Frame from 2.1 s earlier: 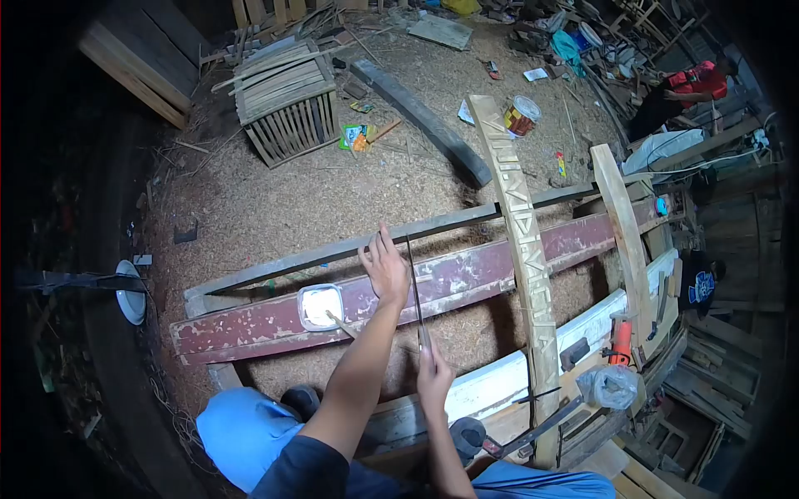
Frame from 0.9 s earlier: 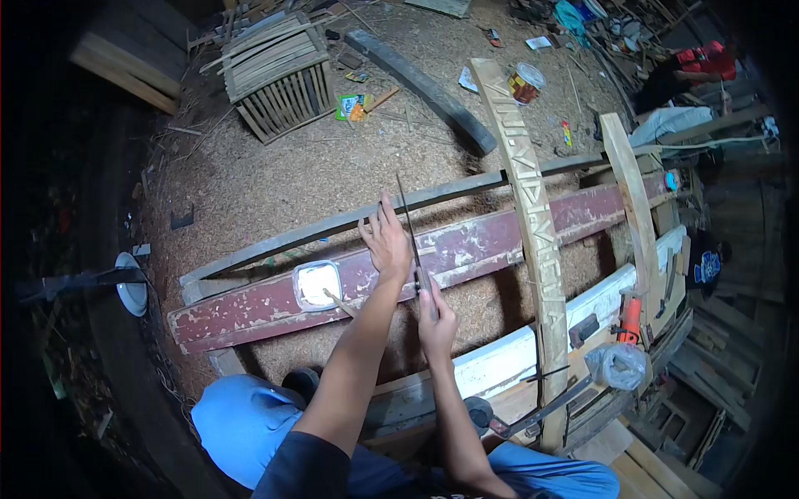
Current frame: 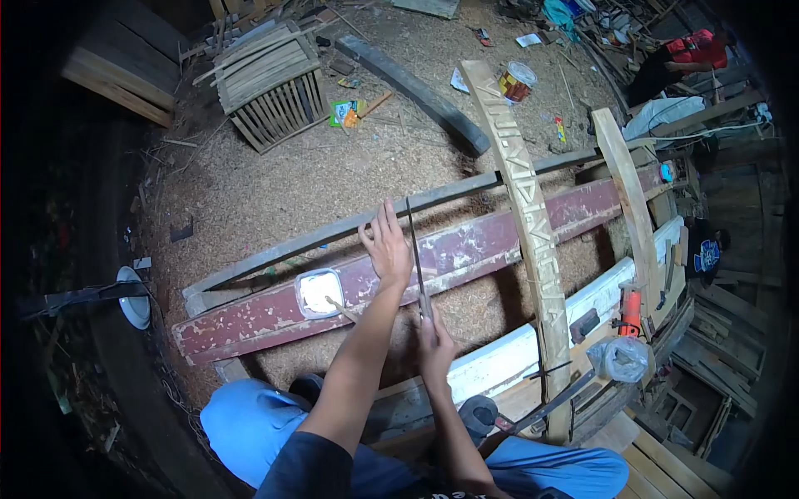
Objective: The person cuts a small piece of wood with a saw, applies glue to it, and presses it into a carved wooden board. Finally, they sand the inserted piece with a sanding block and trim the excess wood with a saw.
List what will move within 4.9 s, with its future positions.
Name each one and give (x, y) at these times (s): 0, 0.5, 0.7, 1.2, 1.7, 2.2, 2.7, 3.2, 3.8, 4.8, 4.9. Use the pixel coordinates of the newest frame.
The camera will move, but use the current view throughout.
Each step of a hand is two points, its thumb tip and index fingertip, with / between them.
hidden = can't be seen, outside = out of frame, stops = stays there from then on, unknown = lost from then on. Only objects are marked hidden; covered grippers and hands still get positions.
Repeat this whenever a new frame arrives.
hand saw with brown handle: (419, 281) (421, 252) (419, 284) (421, 270) (426, 290) (428, 282) (423, 269) (432, 292) (435, 286) (428, 288) (427, 281)
right hand: (425, 317)/(431, 302) (421, 297)/(430, 279) (422, 324)/(431, 304) (434, 305)/(438, 291) (435, 323)/(441, 308) (439, 319)/(443, 307) (436, 304)/(438, 292) (442, 324)/(446, 309) (447, 310)/(450, 298) (435, 327)/(442, 311) (436, 317)/(442, 303)

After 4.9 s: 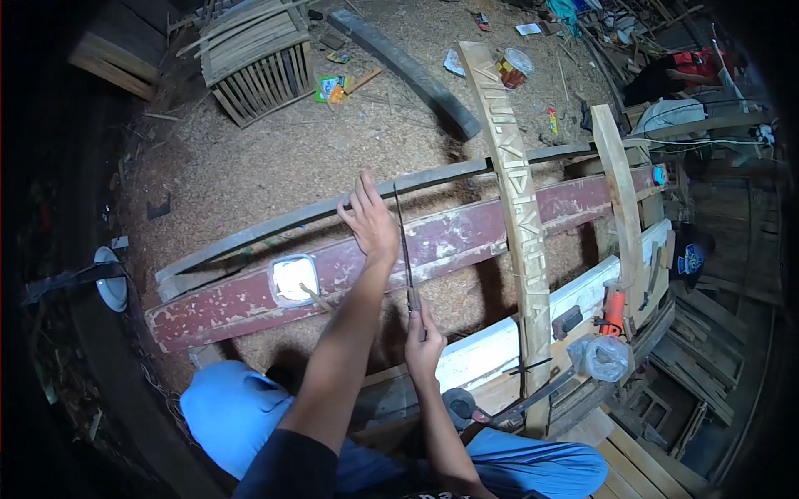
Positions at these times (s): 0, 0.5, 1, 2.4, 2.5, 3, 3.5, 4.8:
hand saw with brown handle: (408, 271) (414, 279) (412, 261) (417, 270) (413, 264) (415, 270) (420, 277) (410, 253)
right hand: (416, 309)/(422, 294) (425, 316)/(430, 300) (423, 296)/(428, 279) (430, 307)/(432, 293) (428, 303)/(432, 291) (428, 305)/(432, 294) (433, 310)/(436, 295) (419, 294)/(425, 283)

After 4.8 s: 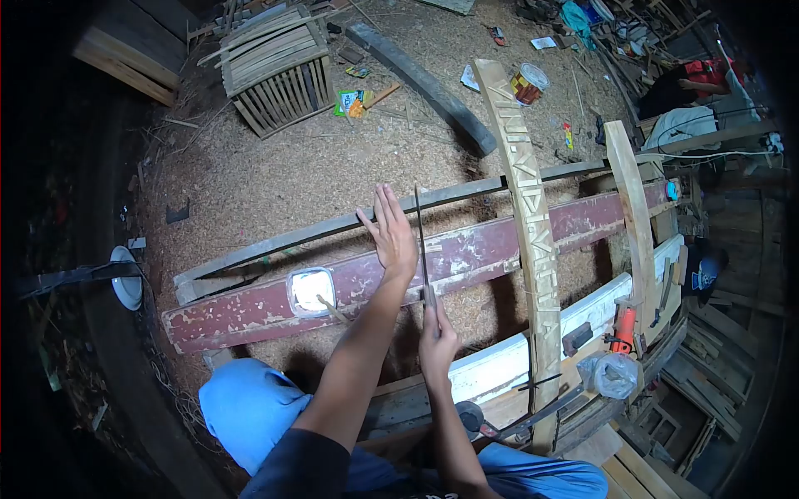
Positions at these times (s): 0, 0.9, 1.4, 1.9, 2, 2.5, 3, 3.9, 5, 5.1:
hand saw with brown handle: (424, 269) (425, 289) (440, 308) (429, 249) (430, 246) (428, 253) (429, 263) (432, 281) (415, 286) (415, 284)
right hand: (432, 309)/(438, 298) (429, 328)/(434, 315) (444, 353)/(452, 336) (435, 286)/(440, 275) (433, 284)/(438, 274) (428, 292)/(434, 278) (424, 301)/(429, 287) (432, 319)/(440, 303) (415, 323)/(424, 309) (417, 323)/(426, 308)

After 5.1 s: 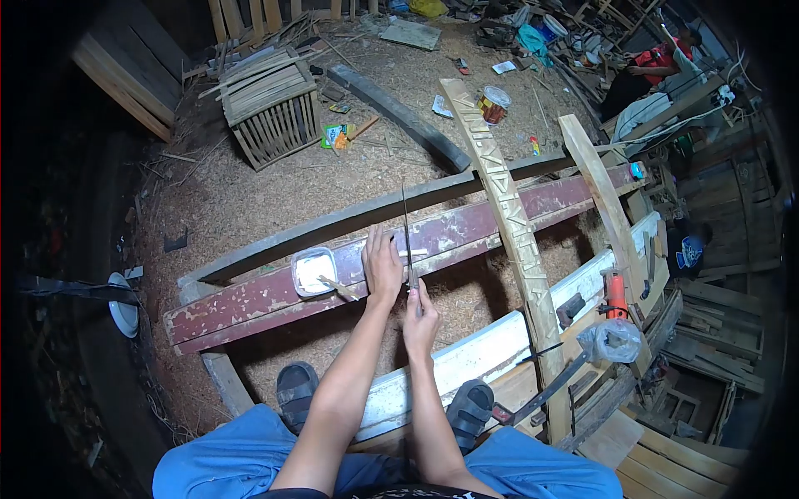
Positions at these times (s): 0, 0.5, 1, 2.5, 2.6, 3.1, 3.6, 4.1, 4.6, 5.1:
hand saw with brown handle: (408, 253) (408, 256) (414, 261) (427, 278) (433, 262) (410, 245) (414, 263) (403, 253) stops
left hand: (393, 241)/(392, 231) (390, 219)/(380, 199) (387, 228)/(377, 201) (388, 206)/(379, 198) (389, 209)/(380, 200) (387, 215)/(377, 196) (388, 214)/(387, 198) (395, 249)/(395, 239) (394, 248)/(394, 241) (396, 251)/(397, 244)
right hand: (413, 288)/(421, 277) (416, 288)/(422, 275) (421, 292)/(427, 278) (436, 310)/(439, 297) (440, 297)/(445, 284) (422, 276)/(424, 269) (424, 297)/(427, 286) (416, 284)/(419, 271) stops

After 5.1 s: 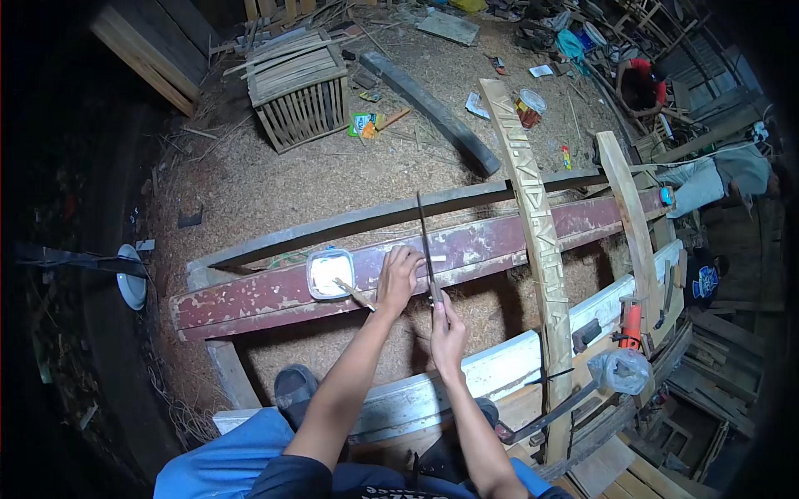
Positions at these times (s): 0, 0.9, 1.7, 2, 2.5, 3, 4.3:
hand saw with brown handle: (429, 268) (433, 278) (432, 270) (433, 275) (432, 257) (438, 282) (449, 244)
left hand: (418, 259)/(421, 253) (421, 260)/(423, 255) (420, 257)/(421, 252) (421, 257)/(423, 253) (423, 261)/(426, 257) (421, 259)/(424, 254) (412, 276)/(411, 269)
right hand: (438, 299)/(441, 287) (441, 306)/(445, 293) (441, 306)/(444, 296) (445, 308)/(448, 295) (445, 297)/(446, 287) (449, 313)/(453, 300) (436, 286)/(453, 264)

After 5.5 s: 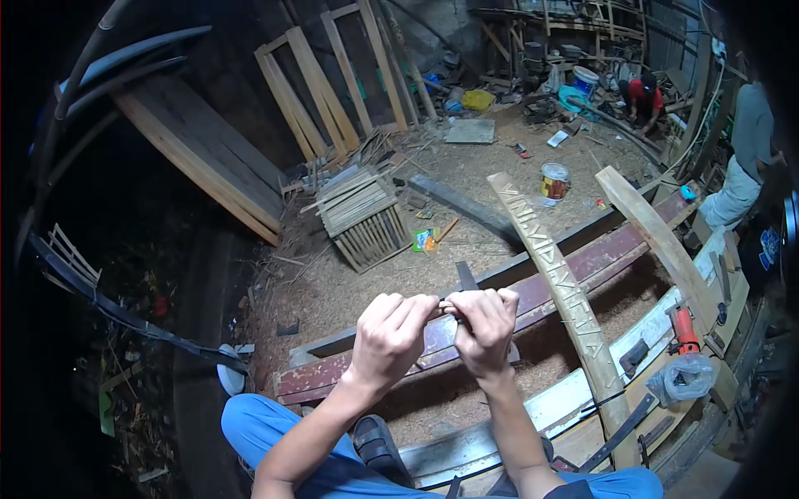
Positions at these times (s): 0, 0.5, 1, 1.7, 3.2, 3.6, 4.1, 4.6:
thin wooden stick: (441, 304) (441, 311) (399, 324) (392, 315) (443, 311) (456, 323) (476, 324) (502, 324)
small wood piece: hidden hidden hidden (433, 301) (464, 300) (481, 322) (512, 333) (635, 362)
left hand: (420, 309)/(431, 300) (431, 319)/(438, 299) (397, 332)/(400, 317) (401, 316)/(399, 303) (445, 317)/(439, 304) (459, 328)/(457, 324) (470, 319)/(463, 309) (584, 342)/(584, 336)
right hand: (458, 305)/(453, 298) (450, 312)/(454, 304) (420, 316)/(416, 307) (424, 304)/(425, 287) (471, 294)/(469, 287) (478, 324)/(481, 319) (508, 330)/(511, 325) (635, 354)/(636, 352)

